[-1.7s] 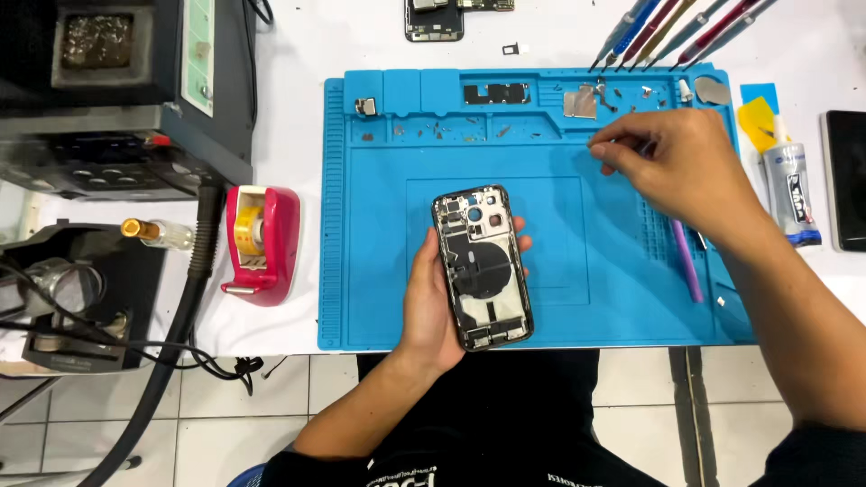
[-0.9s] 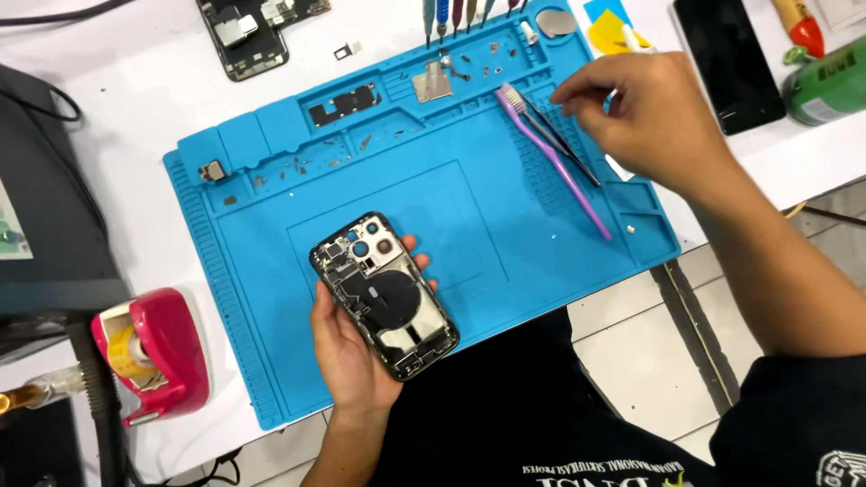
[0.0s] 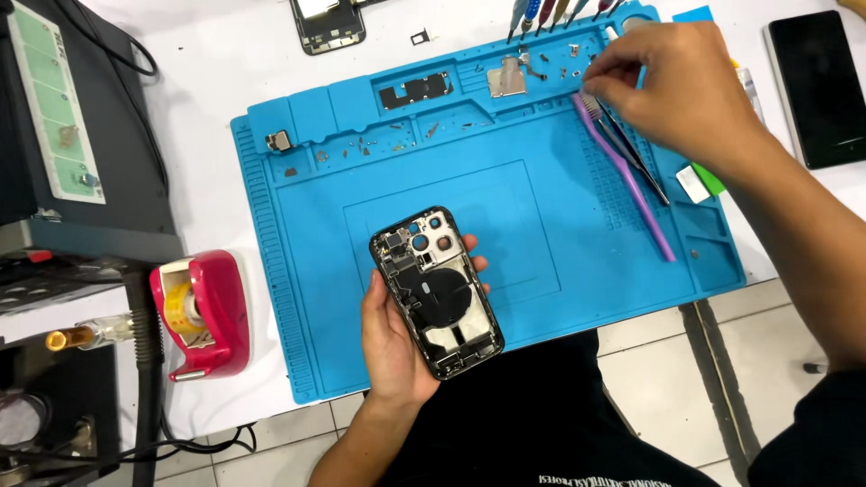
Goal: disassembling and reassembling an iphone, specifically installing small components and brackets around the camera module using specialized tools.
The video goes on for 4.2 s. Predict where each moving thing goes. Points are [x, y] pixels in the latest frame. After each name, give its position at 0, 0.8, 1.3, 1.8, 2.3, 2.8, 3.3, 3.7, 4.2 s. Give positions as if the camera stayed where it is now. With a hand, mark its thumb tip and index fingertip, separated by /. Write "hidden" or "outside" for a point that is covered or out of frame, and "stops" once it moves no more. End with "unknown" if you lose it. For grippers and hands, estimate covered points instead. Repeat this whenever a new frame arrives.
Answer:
open iPhone rear housing: [437, 292] [440, 293] [439, 294] [439, 294] [430, 290] [453, 298] [487, 319] [473, 322] [481, 333]
small metal bracket: [575, 73] [575, 73] hidden hidden hidden [543, 200] [517, 299] [497, 311] [503, 330]
right hand: [591, 79]/[590, 79] [603, 47]/[602, 48] [587, 60]/[586, 59] [591, 64]/[585, 63] [592, 70]/[589, 64] [547, 179]/[554, 178] [526, 284]/[529, 289] [511, 297]/[518, 300] [524, 315]/[536, 315]

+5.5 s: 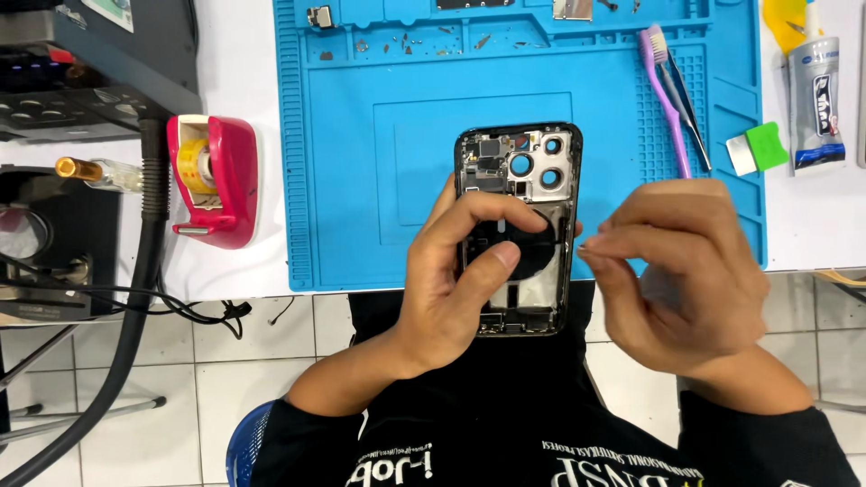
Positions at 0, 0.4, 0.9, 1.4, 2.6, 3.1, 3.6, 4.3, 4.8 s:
open iPhone rear housing: [516, 230] [531, 251] [543, 258] [539, 242] [545, 265] [548, 266] [550, 265] stops
small metal bracket: [580, 248] [671, 259] hidden hidden [561, 241] [570, 240] [566, 225] hidden hidden
left hand: [510, 243]/[535, 226] [518, 258]/[531, 205] [535, 262]/[495, 126] [541, 250]/[515, 131] [550, 247]/[553, 252] [559, 254]/[562, 244] [554, 258]/[535, 147] stops
right hand: [590, 237]/[600, 240] [674, 245]/[691, 254] [652, 228]/[645, 233] [582, 177]/[564, 197] [579, 215]/[565, 224] [590, 216]/[581, 221] [582, 197]/[580, 210] [598, 191]/[576, 217] [594, 196]/[580, 215]

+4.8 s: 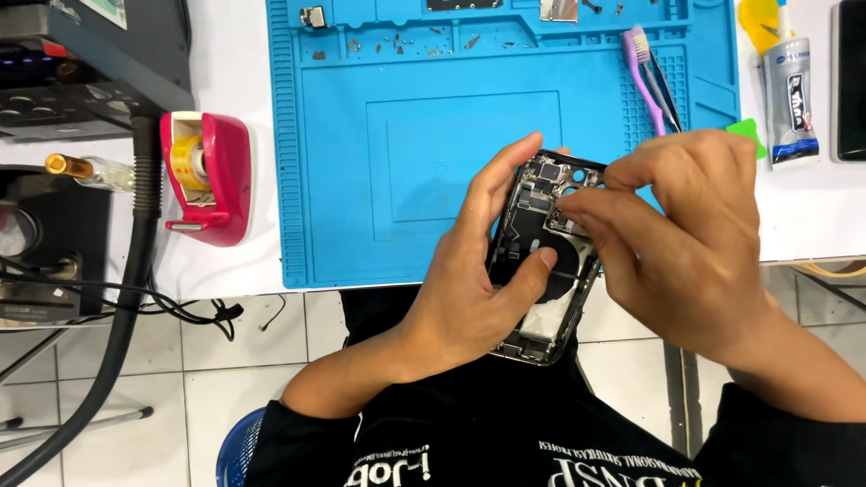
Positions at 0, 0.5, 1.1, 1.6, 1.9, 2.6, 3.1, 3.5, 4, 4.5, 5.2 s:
open iPhone rear housing: [548, 257] [549, 257] [550, 259] [549, 259] [547, 255] [552, 260] [559, 260] [562, 263] [560, 265] [565, 264] [568, 273]
left hand: [550, 251]/[534, 140] [550, 250]/[533, 138] [553, 250]/[535, 141] [549, 250]/[535, 141] [544, 245]/[530, 136] [551, 251]/[531, 143] [552, 249]/[534, 141] [543, 230]/[512, 132] [547, 236]/[550, 205] [545, 241]/[547, 205] [551, 251]/[552, 221]
right hand: [585, 187]/[571, 205] [593, 203]/[570, 211] [590, 202]/[576, 212] [595, 209]/[568, 213] [592, 231]/[559, 212] [629, 245]/[571, 219] [642, 229]/[573, 213] [594, 259]/[615, 183] [581, 261]/[592, 206] [589, 260]/[599, 206] [592, 279]/[616, 218]

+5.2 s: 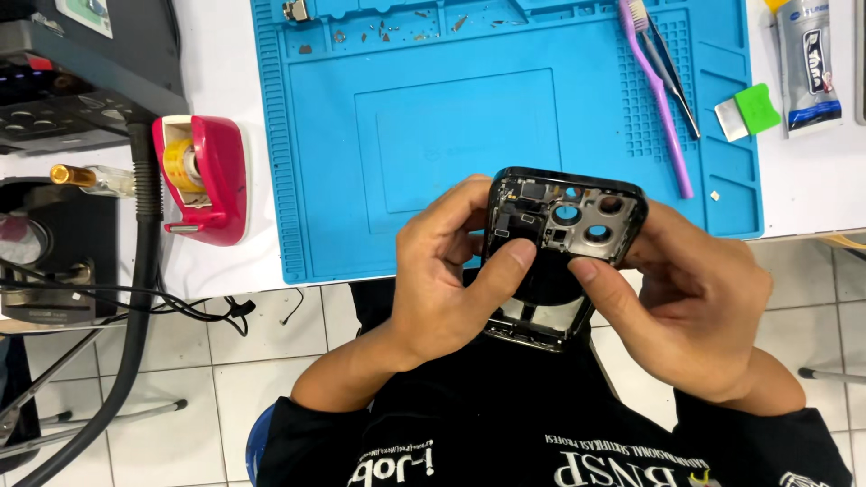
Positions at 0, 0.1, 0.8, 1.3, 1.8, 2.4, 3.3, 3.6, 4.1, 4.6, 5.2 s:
open iPhone rear housing: [552, 258] [550, 259] [555, 252] [556, 250] [564, 259] [566, 265] [576, 272] [577, 274] [575, 273] [570, 267] [497, 214]
left hand: [529, 236]/[532, 205] [532, 240]/[533, 211] [547, 241]/[533, 204] [542, 236]/[535, 209] [545, 249]/[536, 200] [538, 244]/[543, 218] [553, 254]/[561, 226] [555, 256]/[563, 224] [555, 249]/[563, 224] [554, 241]/[562, 214] [488, 178]/[489, 152]
right hand: [580, 263]/[604, 199] [579, 262]/[604, 200] [577, 259]/[610, 204] [576, 254]/[616, 201] [587, 261]/[619, 201] [605, 281]/[607, 160] [579, 242]/[577, 185] [581, 237]/[575, 177] [580, 235]/[576, 176] [581, 229]/[571, 173] [743, 80]/[723, 73]

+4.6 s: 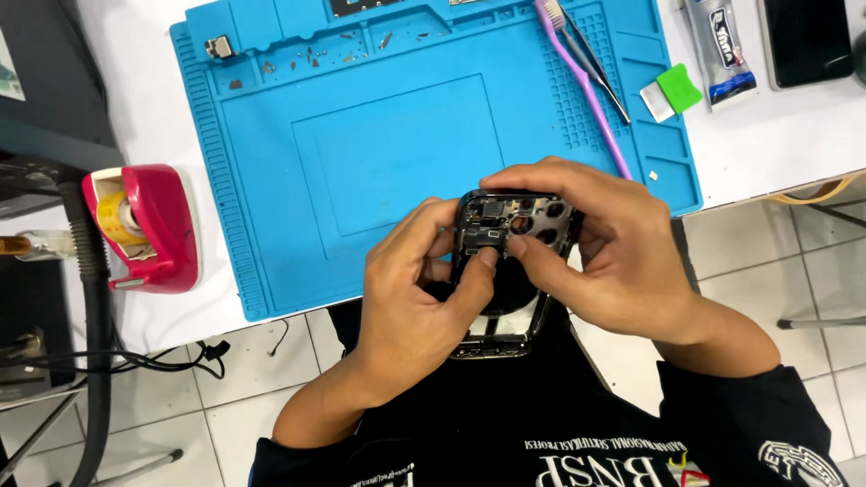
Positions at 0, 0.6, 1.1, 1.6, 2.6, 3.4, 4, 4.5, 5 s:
open iPhone rear housing: [507, 273] [442, 226] [379, 231] [409, 249] [426, 230] [429, 234] [430, 233] [429, 225] [456, 222]
tiny metal clip: hidden outside outside outside outside hidden hidden [528, 5] [447, 190]
left hand: [489, 249]/[492, 223] [426, 193]/[425, 166] [354, 198]/[351, 176] [386, 221]/[384, 193] [406, 198]/[405, 171] [411, 200]/[408, 175] [411, 201]/[408, 177] [404, 196]/[401, 168] [436, 194]/[429, 156]
right hand: [512, 235]/[493, 183] [645, 71]/[628, 67] [539, 56]/[538, 53] [401, 214]/[389, 158] [593, 3]/[587, 2] outside outside [531, 7]/[539, 3] [454, 181]/[461, 181]

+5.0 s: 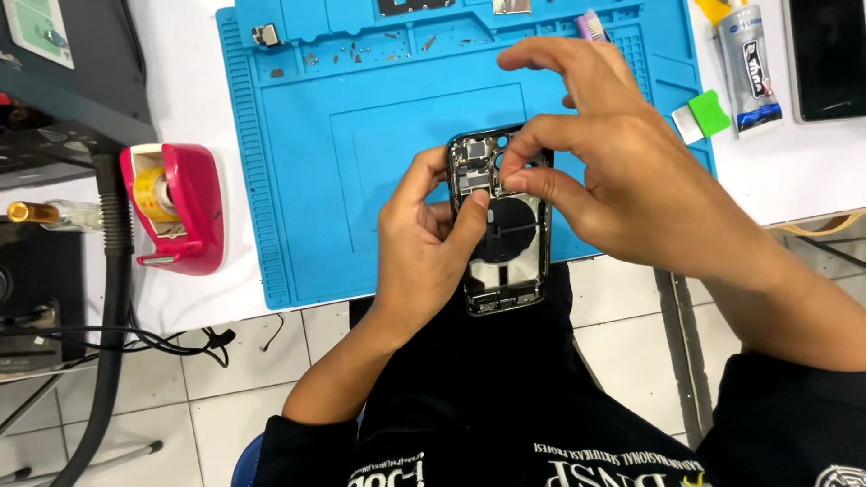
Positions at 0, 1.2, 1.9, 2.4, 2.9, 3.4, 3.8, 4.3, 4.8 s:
open iPhone rear housing: [501, 221] [504, 224] [503, 231] [506, 234] [510, 238] [509, 238] [512, 240] stops
tiny metal clip: [499, 188] [497, 190] [496, 202] [499, 204] [503, 205] [504, 211] [506, 211] stops
left hand: [484, 191]/[479, 154] [486, 198]/[480, 166] [487, 205]/[481, 170] [490, 210]/[486, 171] [494, 215]/[488, 179] [492, 215]/[485, 177] [494, 217]/[488, 181] stops
right hand: [508, 179]/[515, 180] [504, 173]/[515, 182] [503, 185]/[513, 189] [505, 191]/[511, 192] [506, 193]/[515, 193] [511, 195]/[514, 197] [512, 197]/[515, 199] [516, 190]/[518, 203] [520, 197]/[522, 206]

